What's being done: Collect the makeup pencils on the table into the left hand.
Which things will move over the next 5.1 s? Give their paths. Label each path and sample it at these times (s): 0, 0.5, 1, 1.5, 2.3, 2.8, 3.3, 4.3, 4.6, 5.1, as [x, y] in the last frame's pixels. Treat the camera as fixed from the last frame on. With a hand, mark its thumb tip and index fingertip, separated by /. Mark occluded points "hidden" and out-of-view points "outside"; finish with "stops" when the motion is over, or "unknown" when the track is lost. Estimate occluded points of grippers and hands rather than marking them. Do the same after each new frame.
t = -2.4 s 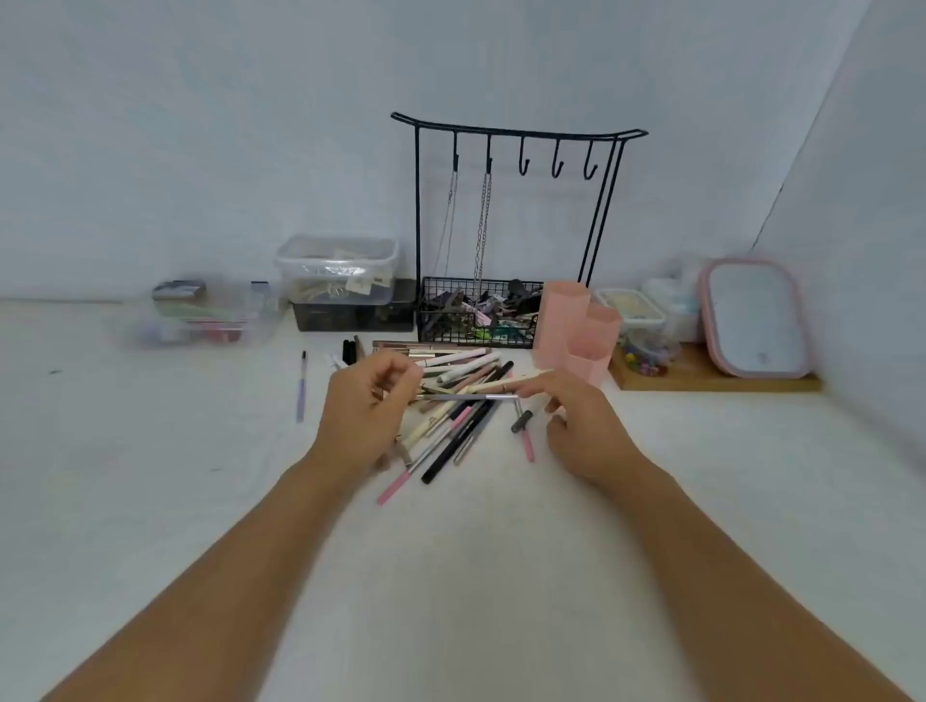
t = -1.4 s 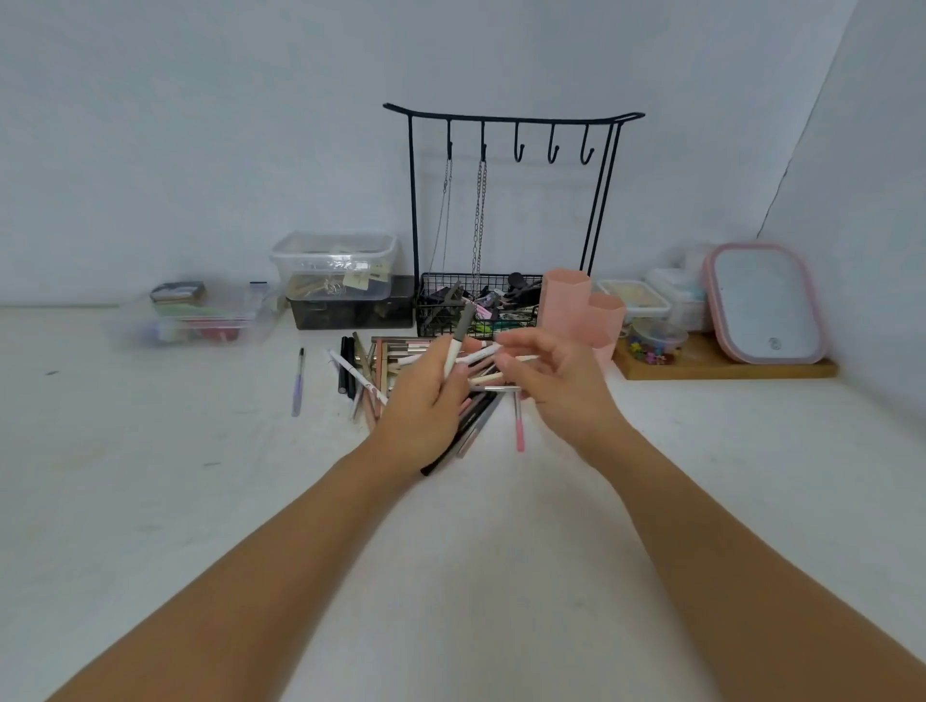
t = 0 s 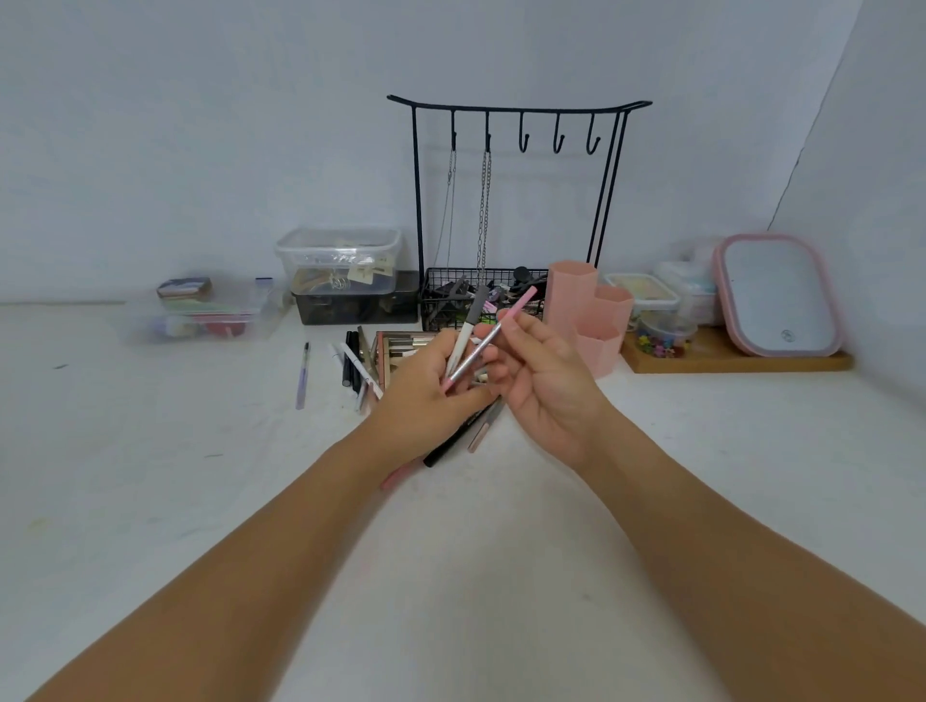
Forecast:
bunch of assorted makeup pencils: hidden [385, 310] [392, 308] [441, 342] [387, 303] [393, 304] [415, 312] [394, 305] [404, 314] [414, 315]
silver pencil with pink ends: [491, 337] [384, 289] [393, 284] hidden hidden hidden hidden hidden hidden hidden
slim silver pencil: hidden [457, 381] [464, 302] [434, 359] hidden hidden hidden hidden hidden hidden
rose-brown makeup pencil: [503, 364] [503, 364] [503, 364] [503, 364] [499, 372] [516, 322] [441, 312] hidden hidden hidden
cream makeup pencil: hidden hidden hidden hidden hidden [511, 373] [511, 373] [497, 315] [457, 298] [428, 334]
left hand: [495, 382]/[491, 346] [395, 311]/[408, 342] [406, 321]/[422, 340] [459, 354]/[450, 373] [419, 319]/[401, 363] [434, 329]/[412, 359] [461, 349]/[441, 370] [431, 321]/[430, 350] [471, 357]/[450, 353] [449, 338]/[442, 370]
right hand: [501, 320]/[489, 321] [496, 391]/[506, 386] [536, 276]/[533, 283] [469, 293]/[459, 286] [525, 377]/[518, 370] [511, 323]/[511, 322] [431, 334]/[435, 327] [503, 331]/[493, 321] [451, 304]/[449, 311] [422, 327]/[427, 333]

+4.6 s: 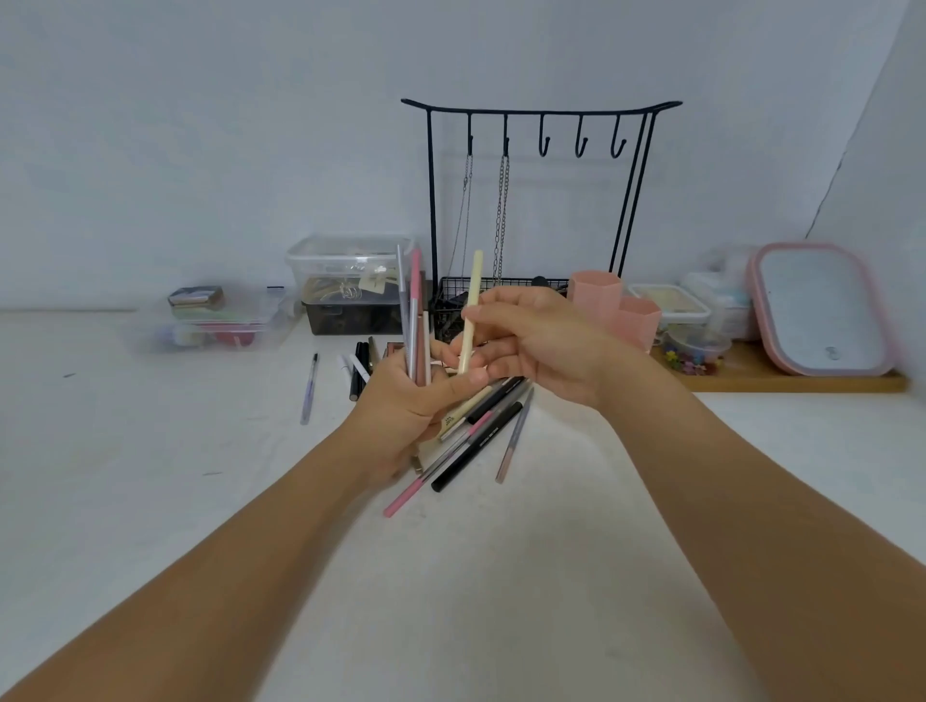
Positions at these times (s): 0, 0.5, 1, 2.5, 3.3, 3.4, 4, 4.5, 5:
bunch of assorted makeup pencils: [414, 327] [424, 328] [401, 319] [427, 332] [384, 318] [376, 313] [388, 317] [409, 320] [377, 314]
cream makeup pencil: [470, 311] [437, 352] [415, 311] hidden hidden hidden hidden hidden hidden
slim gray and rose-gold pencil: [515, 436] [515, 436] [515, 436] [439, 348] hidden hidden hidden hidden hidden
black makeup pencil: [476, 447] [476, 447] [476, 447] [476, 447] [463, 459] [475, 462] [494, 353] [490, 340] [441, 337]
left hand: [485, 374]/[463, 368] [462, 353]/[454, 388] [446, 348]/[413, 384] [471, 382]/[466, 376] [430, 320]/[430, 368] [426, 316]/[422, 366] [431, 328]/[430, 372] [456, 349]/[462, 364] [442, 335]/[454, 331]
right hand: [464, 316]/[462, 324] [433, 341]/[438, 347] [507, 381]/[516, 401] [432, 379]/[445, 379] [495, 448]/[485, 433] [499, 451]/[491, 437] [506, 354]/[498, 356] [507, 330]/[503, 306] [466, 361]/[470, 354]

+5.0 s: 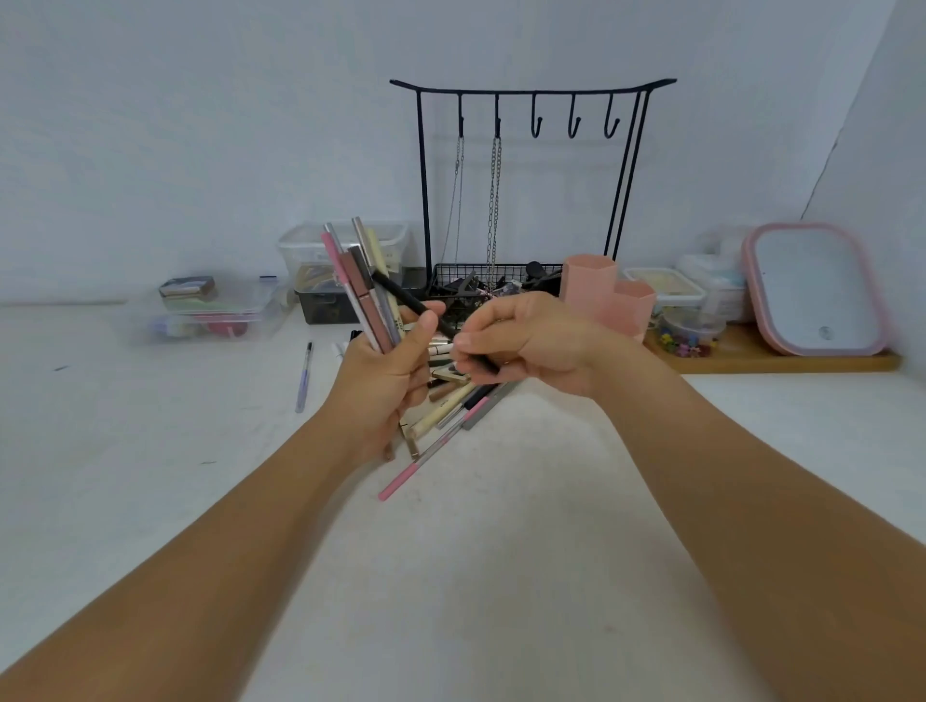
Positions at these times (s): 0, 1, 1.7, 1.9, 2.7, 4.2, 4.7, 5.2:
bunch of assorted makeup pencils: [369, 300] [353, 305] [385, 305] [374, 298] [407, 312] [371, 306] stops
black makeup pencil: [434, 321] [395, 315] [411, 319] [399, 298] [444, 307] hidden hidden hidden
black makeup pencil: [479, 395] [480, 391] [501, 352] [504, 305] [461, 311] hidden hidden hidden
silver pencil with pink ends: [434, 449] [434, 449] [434, 449] [434, 449] [434, 449] [440, 306] [418, 347] [410, 319]
gray makeup pencil: [492, 404] [492, 404] [492, 404] [492, 404] [492, 404] [492, 404] [492, 404] [522, 401]
left hand: [435, 320]/[447, 316] [400, 296]/[420, 337] [453, 333]/[434, 359] [431, 308]/[412, 364] [476, 353]/[451, 381] [436, 315]/[442, 336] [433, 329]/[433, 358] [433, 317]/[430, 354]
right hand: [460, 346]/[464, 339] [495, 388]/[486, 381] [509, 358]/[500, 349] [503, 291]/[498, 289] [463, 305]/[456, 308] [470, 349]/[463, 352] [432, 367]/[434, 368] [544, 400]/[526, 385]

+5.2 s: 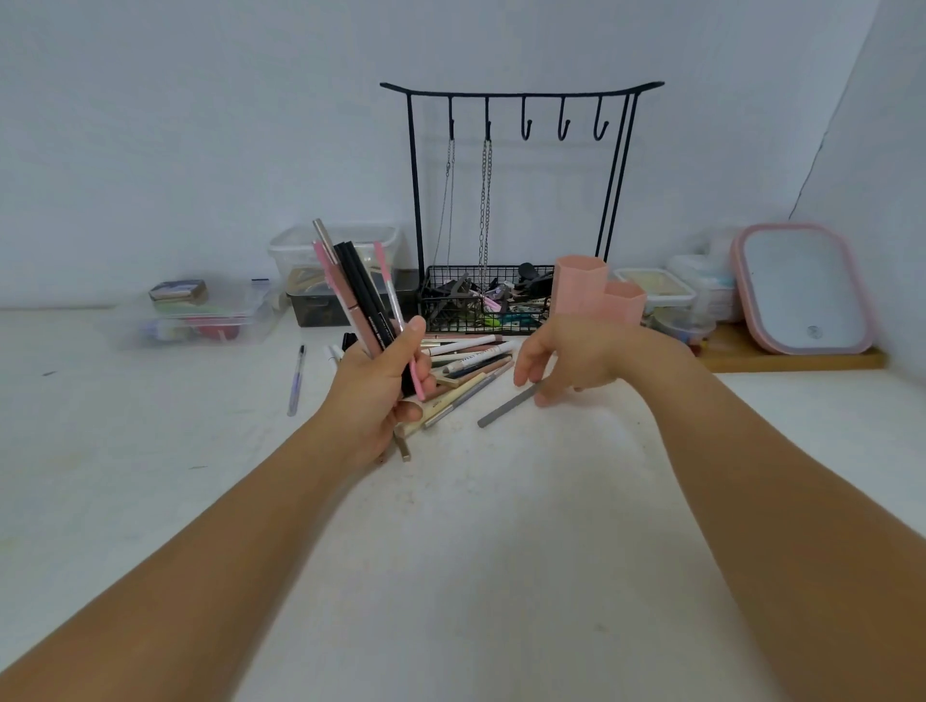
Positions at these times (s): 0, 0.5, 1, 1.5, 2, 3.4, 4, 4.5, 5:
bunch of assorted makeup pencils: [369, 308] [372, 306] [382, 311] [400, 313] [369, 299] [366, 307] [340, 301] [365, 303] [369, 306]
silver pencil with pink ends: [399, 321] [403, 304] [415, 332] [432, 309] hidden hidden hidden hidden hidden
gray makeup pencil: [512, 402] [483, 343] [461, 307] [436, 324] hidden hidden hidden hidden hidden
slim silver-gray pencil: [464, 397] [464, 397] [464, 397] [464, 397] [464, 397] [425, 295] [386, 344] [395, 295] [391, 291]
white makeup pen: hidden hidden hidden hidden hidden hidden [443, 350] [460, 346] [464, 314]
left hand: [424, 319]/[421, 356] [438, 345]/[410, 359] [449, 339]/[444, 360] [466, 359]/[454, 369] [435, 337]/[422, 361] [429, 323]/[437, 334] [407, 311]/[414, 347] [427, 319]/[421, 357] [428, 319]/[419, 353]
right hand: [536, 401]/[519, 386] [510, 363]/[504, 364] [459, 313]/[461, 313] [437, 336]/[433, 335] [438, 319]/[445, 330] [444, 341]/[437, 343] [455, 351]/[446, 338] [494, 358]/[486, 355] [461, 318]/[458, 323]

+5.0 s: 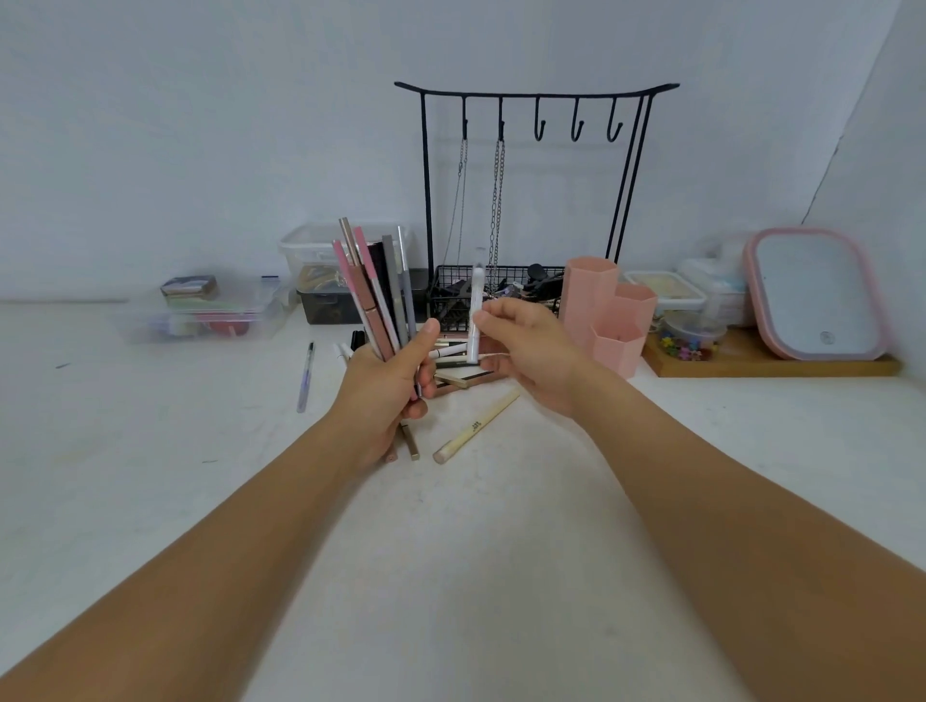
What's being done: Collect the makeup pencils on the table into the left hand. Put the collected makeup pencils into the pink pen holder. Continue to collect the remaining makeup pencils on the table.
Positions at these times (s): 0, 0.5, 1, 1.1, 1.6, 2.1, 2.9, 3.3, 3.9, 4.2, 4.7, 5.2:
pink pen holder: [605, 317] [605, 317] [605, 317] [605, 317] [605, 317] [605, 317] [589, 340] [592, 339] [590, 342] [589, 337] [600, 320] [595, 320]
bunch of assorted makeup pencils: [380, 304] [390, 306] [412, 307] [413, 310] [456, 327] [579, 311] [656, 331] [686, 257] [630, 293] [629, 276] stops
white makeup pen: [475, 314] [486, 331] [452, 315] [441, 321] hidden hidden hidden hidden hidden hidden hidden hidden
left hand: [439, 318]/[430, 352] [449, 326]/[431, 357] [474, 351]/[454, 358] [485, 363]/[459, 362] [490, 397]/[471, 391] [483, 375]/[469, 339] [483, 374]/[473, 344] [481, 373]/[474, 348] [480, 370]/[473, 347] [478, 370]/[472, 346] [474, 367]/[468, 345] [438, 345]/[429, 336]
right hand: [472, 318]/[468, 323] [484, 337]/[473, 336] [456, 335]/[453, 331] [446, 339]/[447, 331] [411, 300]/[419, 313] [532, 269]/[546, 283] [580, 313]/[587, 318] [684, 208]/[684, 224] [590, 282]/[587, 292] [583, 357]/[589, 327] [613, 321]/[638, 295] [503, 346]/[504, 338]

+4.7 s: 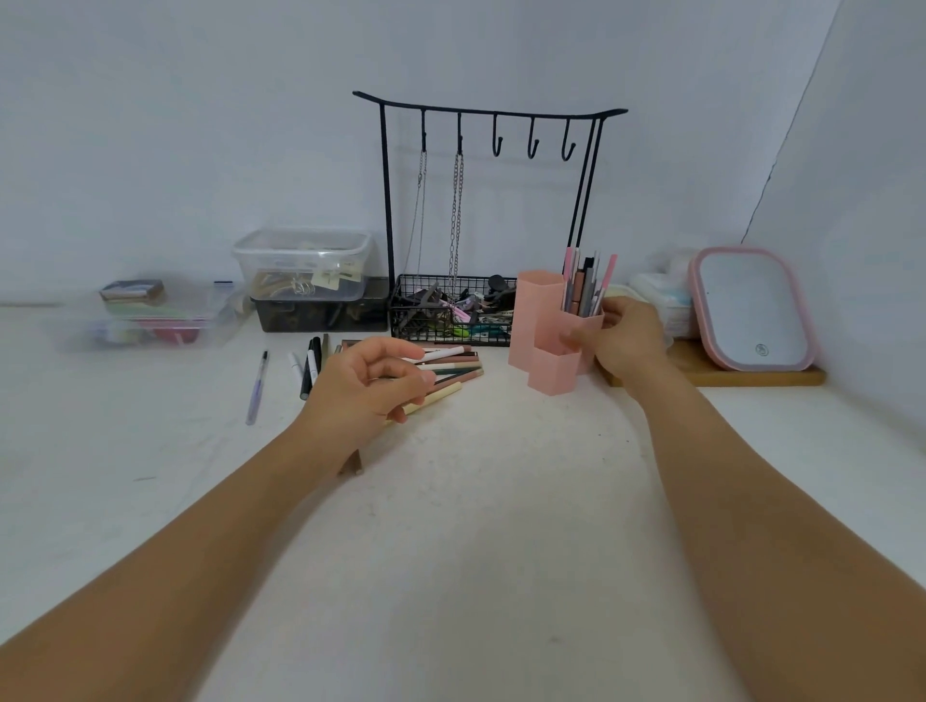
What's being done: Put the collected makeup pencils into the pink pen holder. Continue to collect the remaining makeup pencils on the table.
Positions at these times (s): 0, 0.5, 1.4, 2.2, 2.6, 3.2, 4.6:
thick cream makeup pencil: [431, 398] [431, 398] [410, 413] [246, 297] [237, 353] [252, 307] [287, 299]
thin lavender makeup brush: [258, 388] [258, 388] hidden hidden hidden [307, 328] [301, 288]
dusty pink makeup pencil: hidden hidden [408, 405] [408, 405] [408, 405] [408, 405] [438, 408]
left hand: [430, 378]/[424, 356] [394, 355]/[385, 346] [290, 379]/[297, 358] [280, 312]/[309, 337] [274, 397]/[254, 405] [303, 339]/[297, 338] [326, 318]/[343, 343]
right hand: [567, 332]/[591, 307] [459, 356]/[460, 349] [442, 405]/[438, 401] [364, 363]/[359, 363] [393, 370]/[391, 371] [400, 362]/[396, 363] [467, 398]/[460, 396]

